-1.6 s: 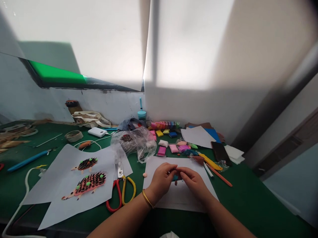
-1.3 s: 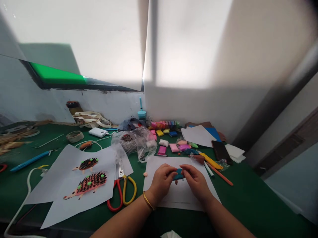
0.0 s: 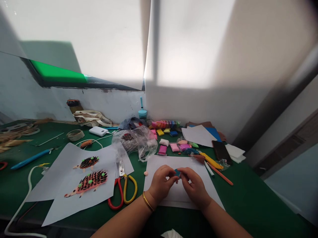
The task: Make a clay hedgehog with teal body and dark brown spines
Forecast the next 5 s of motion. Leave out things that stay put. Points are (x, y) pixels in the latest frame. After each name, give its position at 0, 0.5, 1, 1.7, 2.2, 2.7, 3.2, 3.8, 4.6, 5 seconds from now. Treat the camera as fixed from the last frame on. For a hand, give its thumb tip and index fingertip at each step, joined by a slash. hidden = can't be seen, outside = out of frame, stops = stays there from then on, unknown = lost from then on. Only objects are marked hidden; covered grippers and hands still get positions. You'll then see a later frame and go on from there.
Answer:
left hand: (178, 176)/(177, 177) (173, 172)/(177, 169) (175, 173)/(175, 172) (174, 174)/(177, 170) (175, 173)/(178, 172) (174, 173)/(178, 169) (175, 173)/(179, 171) (175, 174)/(178, 173) (174, 173)/(176, 173) (172, 172)/(175, 164)
right hand: (182, 175)/(177, 170) (183, 175)/(178, 169) (182, 176)/(177, 172) (184, 176)/(180, 172) (184, 173)/(180, 170) (184, 174)/(180, 170) (184, 174)/(180, 170) (184, 174)/(180, 170) (185, 172)/(182, 169) (187, 171)/(184, 167)

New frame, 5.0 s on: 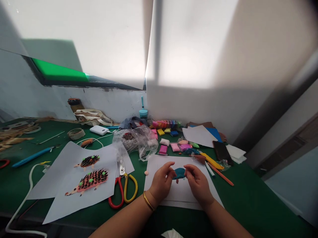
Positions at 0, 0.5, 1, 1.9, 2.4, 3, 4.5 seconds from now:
left hand: (173, 172)/(175, 164) (174, 172)/(175, 165) (176, 173)/(178, 173) (176, 176)/(174, 167) (178, 177)/(177, 177) (176, 173)/(178, 174) (176, 175)/(177, 173)
right hand: (187, 171)/(184, 167) (185, 172)/(182, 169) (184, 173)/(180, 170) (180, 178)/(176, 171) (180, 175)/(178, 175) stops

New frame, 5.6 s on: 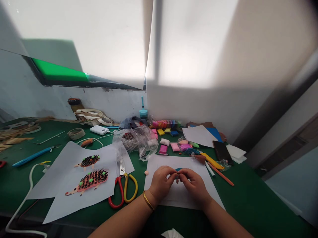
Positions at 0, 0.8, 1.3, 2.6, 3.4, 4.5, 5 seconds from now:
left hand: (176, 174)/(178, 175) (178, 176)/(179, 173) (176, 173)/(179, 173) (174, 174)/(176, 173) (181, 187)/(185, 185) stops
right hand: (180, 174)/(177, 175) (180, 174)/(179, 177) (181, 173)/(179, 174) (187, 179)/(184, 181) (186, 179)/(185, 180) (189, 180)/(183, 179) (188, 181)/(182, 179)

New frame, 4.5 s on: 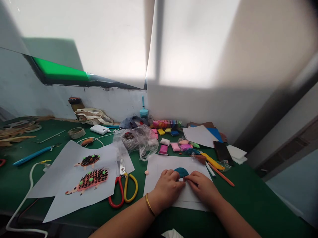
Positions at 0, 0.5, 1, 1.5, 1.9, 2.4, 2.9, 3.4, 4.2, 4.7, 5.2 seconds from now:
left hand: (183, 185)/(184, 186) (182, 186)/(184, 186) (182, 185)/(185, 185) (179, 188)/(179, 176) (180, 189)/(179, 175) (180, 188)/(182, 178) (180, 188)/(181, 174) stops
right hand: (189, 180)/(183, 179) (189, 181)/(183, 179) (189, 181)/(183, 179) (187, 183)/(188, 182) (188, 177)/(188, 182) (190, 175)/(187, 178) (190, 181)/(183, 177) (191, 185)/(184, 179) (192, 185)/(183, 178) (191, 186)/(183, 178) (190, 187)/(182, 181)

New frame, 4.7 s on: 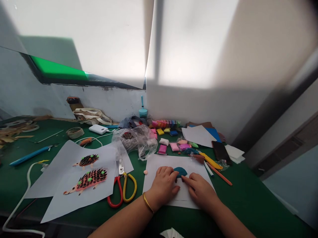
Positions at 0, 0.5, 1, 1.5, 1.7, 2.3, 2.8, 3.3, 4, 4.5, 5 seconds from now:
left hand: (179, 187)/(180, 174) (178, 189)/(179, 174) (176, 193)/(173, 170) (177, 194)/(177, 182) (177, 193)/(178, 181) (176, 192)/(176, 180) (175, 192)/(170, 169) (175, 194)/(168, 169) (172, 192)/(168, 167) (171, 192)/(168, 167) (176, 192)/(175, 174)
right hand: (190, 185)/(181, 177) (188, 186)/(180, 181) (182, 189)/(174, 182) (185, 188)/(177, 180) (183, 190)/(176, 182) (182, 191)/(175, 179) (188, 185)/(181, 176) (187, 188)/(181, 178) (188, 185)/(181, 176) (189, 177)/(183, 171) (190, 170)/(183, 164)

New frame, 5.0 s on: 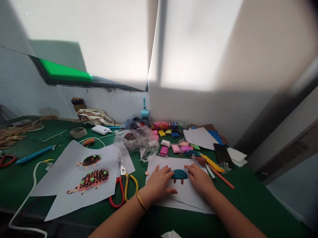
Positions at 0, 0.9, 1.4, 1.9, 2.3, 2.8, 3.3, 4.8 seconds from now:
left hand: (176, 194)/(176, 176) (185, 200)/(184, 180) (185, 201)/(185, 184) (183, 201)/(181, 193) (136, 142)/(136, 142) (133, 143)/(135, 142) (174, 184)/(176, 185) (172, 160)/(173, 159)

